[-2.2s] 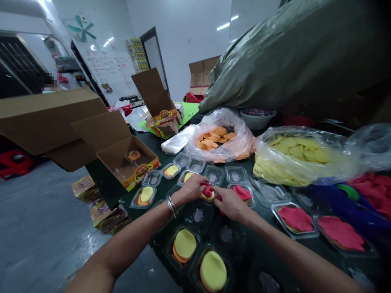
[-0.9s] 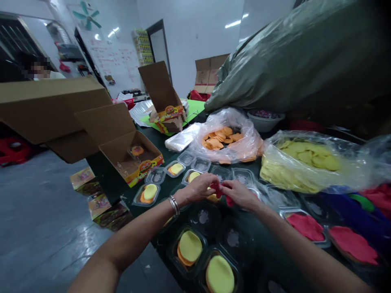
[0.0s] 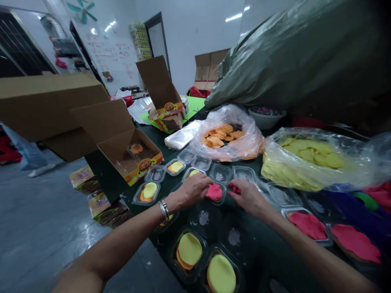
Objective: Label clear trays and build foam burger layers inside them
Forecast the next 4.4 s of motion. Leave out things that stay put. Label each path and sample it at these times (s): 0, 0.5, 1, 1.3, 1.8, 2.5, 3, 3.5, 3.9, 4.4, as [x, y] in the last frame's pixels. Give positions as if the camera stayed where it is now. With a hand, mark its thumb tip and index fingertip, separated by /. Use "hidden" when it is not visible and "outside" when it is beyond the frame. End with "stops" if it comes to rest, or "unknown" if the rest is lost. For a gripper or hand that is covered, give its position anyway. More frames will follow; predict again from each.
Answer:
red foam slice: [214, 192] [217, 183] stops
red foam slice: [235, 189] [230, 195] [227, 210] [229, 237] [224, 277] [224, 278] [223, 265] hidden hidden hidden
left hand: [208, 189]/[213, 188] [231, 205]/[230, 194] [239, 225]/[231, 207] [228, 239]/[225, 223] [202, 286]/[221, 291] [222, 273]/[226, 274] [213, 286]/[212, 291] [350, 269]/[346, 271] outside outside
right hand: [229, 192]/[226, 191] [229, 205]/[229, 194] [231, 216]/[233, 212] [237, 238]/[233, 226] outside [240, 289]/[234, 275] outside outside outside outside

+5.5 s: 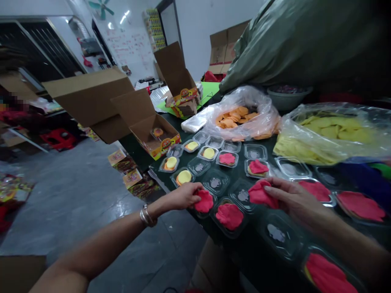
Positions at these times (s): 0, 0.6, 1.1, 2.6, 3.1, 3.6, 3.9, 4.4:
red foam slice: [261, 194] [208, 193] [180, 175] stops
red foam slice: hidden hidden hidden hidden hidden outside [330, 166] [216, 154]
left hand: [199, 202]/[204, 198] [203, 194]/[204, 188] [175, 170]/[176, 173] [179, 176]/[182, 179] unknown
right hand: [262, 188]/[258, 186] [212, 197]/[207, 189] [184, 169]/[184, 169] [187, 178]/[188, 180] outside outside [338, 162]/[330, 161] [222, 152]/[221, 152]

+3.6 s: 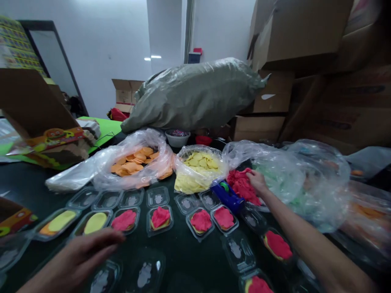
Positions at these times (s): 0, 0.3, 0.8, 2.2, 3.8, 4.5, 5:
red foam slice: [247, 174] [201, 209] [104, 231] hidden [95, 234] stops
red foam slice: hidden hidden hidden hidden [214, 183] [48, 235] [55, 232]
left hand: [130, 243]/[135, 239] [197, 219]/[196, 207] [94, 230]/[101, 226] [128, 208]/[134, 203] [179, 181]/[179, 180] [45, 237]/[59, 223] [54, 229]/[64, 222]
right hand: [239, 173]/[238, 176] [201, 207]/[200, 203] [109, 229]/[108, 229] [247, 191]/[249, 191] unknown

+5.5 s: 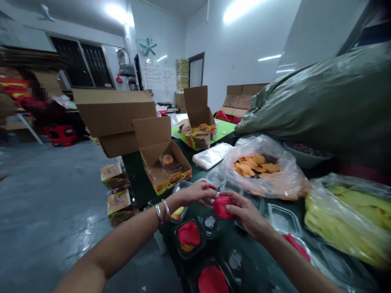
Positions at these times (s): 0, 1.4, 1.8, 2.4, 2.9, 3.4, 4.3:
red foam slice: [223, 207] [160, 222] [158, 216] [159, 210] [159, 203] [172, 212] [173, 210]
left hand: [215, 192]/[217, 191] [162, 217]/[164, 213] [159, 210]/[161, 206] [158, 205]/[160, 202] [159, 198]/[161, 194] [166, 207]/[168, 203] [163, 207]/[167, 207]
right hand: [225, 209]/[220, 196] [182, 209]/[177, 209] [183, 205]/[179, 206] [175, 214]/[174, 218] [173, 203]/[169, 194] [179, 208]/[180, 206] [185, 213]/[181, 212]

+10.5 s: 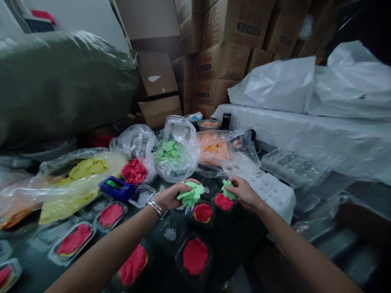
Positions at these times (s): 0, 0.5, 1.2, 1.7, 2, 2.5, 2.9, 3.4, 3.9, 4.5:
bunch of green foam lettuce leaves: [191, 194] [188, 201] [184, 209] [188, 210] [181, 212] [167, 233] [161, 244] [165, 241] [166, 241] [158, 252]
green foam lettuce leaf: [229, 190] [224, 196] [227, 192] [223, 198] [227, 201] stops
green foam lettuce leaf: hidden hidden hidden hidden hidden hidden [166, 222] [203, 203] [198, 216] [195, 219]
left hand: [192, 190]/[198, 185] [189, 199]/[197, 192] [184, 207]/[191, 196] [186, 208]/[194, 198] [179, 211]/[185, 196] [169, 214]/[172, 219] [161, 222]/[170, 222] [171, 228]/[170, 224] [164, 237]/[171, 221] [160, 240]/[161, 231]
right hand: [222, 187]/[224, 185] [226, 196]/[221, 191] [228, 192]/[230, 191] [225, 193]/[221, 191] [195, 207]/[188, 195] [179, 235]/[166, 222] [167, 217]/[169, 223] [205, 198]/[206, 197] [200, 220]/[197, 216] [183, 234]/[186, 227]

